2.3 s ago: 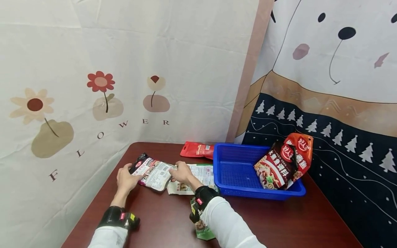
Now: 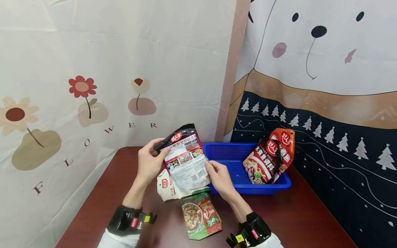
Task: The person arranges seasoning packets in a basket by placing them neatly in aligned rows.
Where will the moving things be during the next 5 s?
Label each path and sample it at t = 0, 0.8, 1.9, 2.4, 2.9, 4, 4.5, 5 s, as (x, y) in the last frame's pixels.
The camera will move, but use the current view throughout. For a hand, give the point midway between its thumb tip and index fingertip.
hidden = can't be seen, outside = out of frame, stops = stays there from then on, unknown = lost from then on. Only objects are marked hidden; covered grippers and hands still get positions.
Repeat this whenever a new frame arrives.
purple and white seasoning packet: (185, 160) (198, 152) (191, 146) (201, 146) (208, 145) (213, 152) (225, 152) (242, 149)
left hand: (168, 144) (198, 164) (194, 161) (195, 159) (200, 162) (190, 160) (204, 161) (218, 155)
right hand: (203, 165) (216, 157) (214, 153) (200, 150) (209, 146) (224, 144) (234, 143) (253, 140)

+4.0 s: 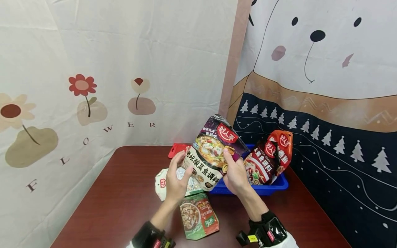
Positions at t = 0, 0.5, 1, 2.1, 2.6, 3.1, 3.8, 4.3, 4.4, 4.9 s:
purple and white seasoning packet: (213, 152) (225, 153) (241, 149) (249, 152) (247, 154) (247, 158) (252, 159) stops
left hand: (189, 160) (203, 161) (217, 156) (204, 166) (204, 166) unknown
right hand: (224, 144) (233, 144) (252, 141) (258, 147) (255, 151) (253, 157) (265, 153) (275, 154) stops

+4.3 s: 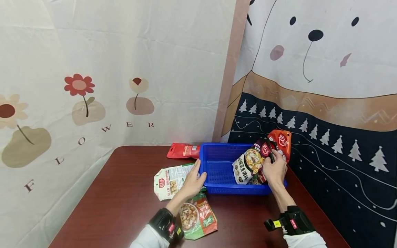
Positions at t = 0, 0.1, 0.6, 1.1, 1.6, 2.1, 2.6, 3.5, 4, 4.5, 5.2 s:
white and green mushroom seasoning packet: (175, 181) (175, 181) (175, 181) (175, 181) (175, 181) (175, 181) (175, 181) (177, 179) (176, 174) (170, 168) (176, 161)
right hand: (273, 154) (274, 152) (272, 151) (258, 153) (235, 161) (198, 172) (170, 187) (171, 193) (176, 183) (180, 175) (182, 171)

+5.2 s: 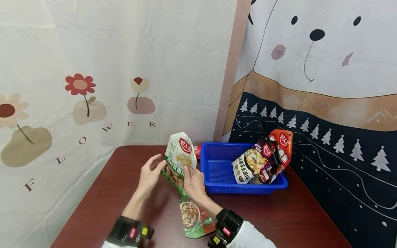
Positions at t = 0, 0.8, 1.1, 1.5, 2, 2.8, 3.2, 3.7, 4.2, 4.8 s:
white and green mushroom seasoning packet: (181, 163) (192, 157) (196, 158) (206, 159) (232, 148) (241, 154) (238, 158) (242, 159) (246, 163) (245, 165)
left hand: (163, 158) (177, 167) (180, 167) (190, 164) (199, 166) (204, 168) stops
right hand: (184, 171) (196, 158) (202, 156) (222, 152) (249, 142) (252, 149) (248, 153) (253, 155) (261, 159) (267, 158)

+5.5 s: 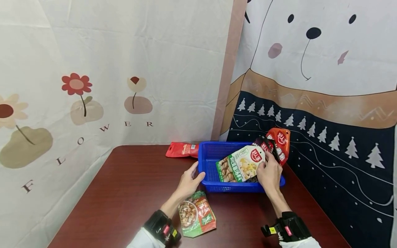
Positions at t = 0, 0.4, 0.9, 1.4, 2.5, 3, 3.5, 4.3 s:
white and green mushroom seasoning packet: (241, 165) (233, 165) stops
green and orange seasoning packet: (197, 214) (197, 214) (197, 214) (197, 214) (197, 214) (194, 215) (184, 210) (190, 167)
left hand: (202, 167) (202, 168) (202, 167) (191, 167) (188, 203) (189, 204) (178, 195) (175, 164)
right hand: (267, 156) (264, 158) (249, 160) (228, 168) (199, 220) (200, 223) (193, 217) (204, 174)

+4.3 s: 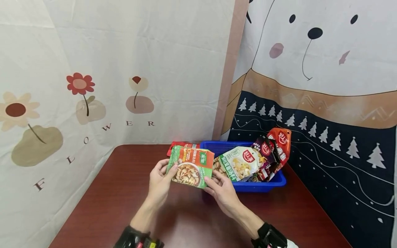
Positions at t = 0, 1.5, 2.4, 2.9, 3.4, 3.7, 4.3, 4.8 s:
green and orange seasoning packet: (191, 167) (223, 158) (222, 162) (220, 166) (225, 170) stops
left hand: (176, 164) (201, 168) (203, 172) (202, 172) unknown
right hand: (206, 174) (234, 155) (229, 161) (226, 166) (239, 173) (241, 177) (247, 177) (242, 170)

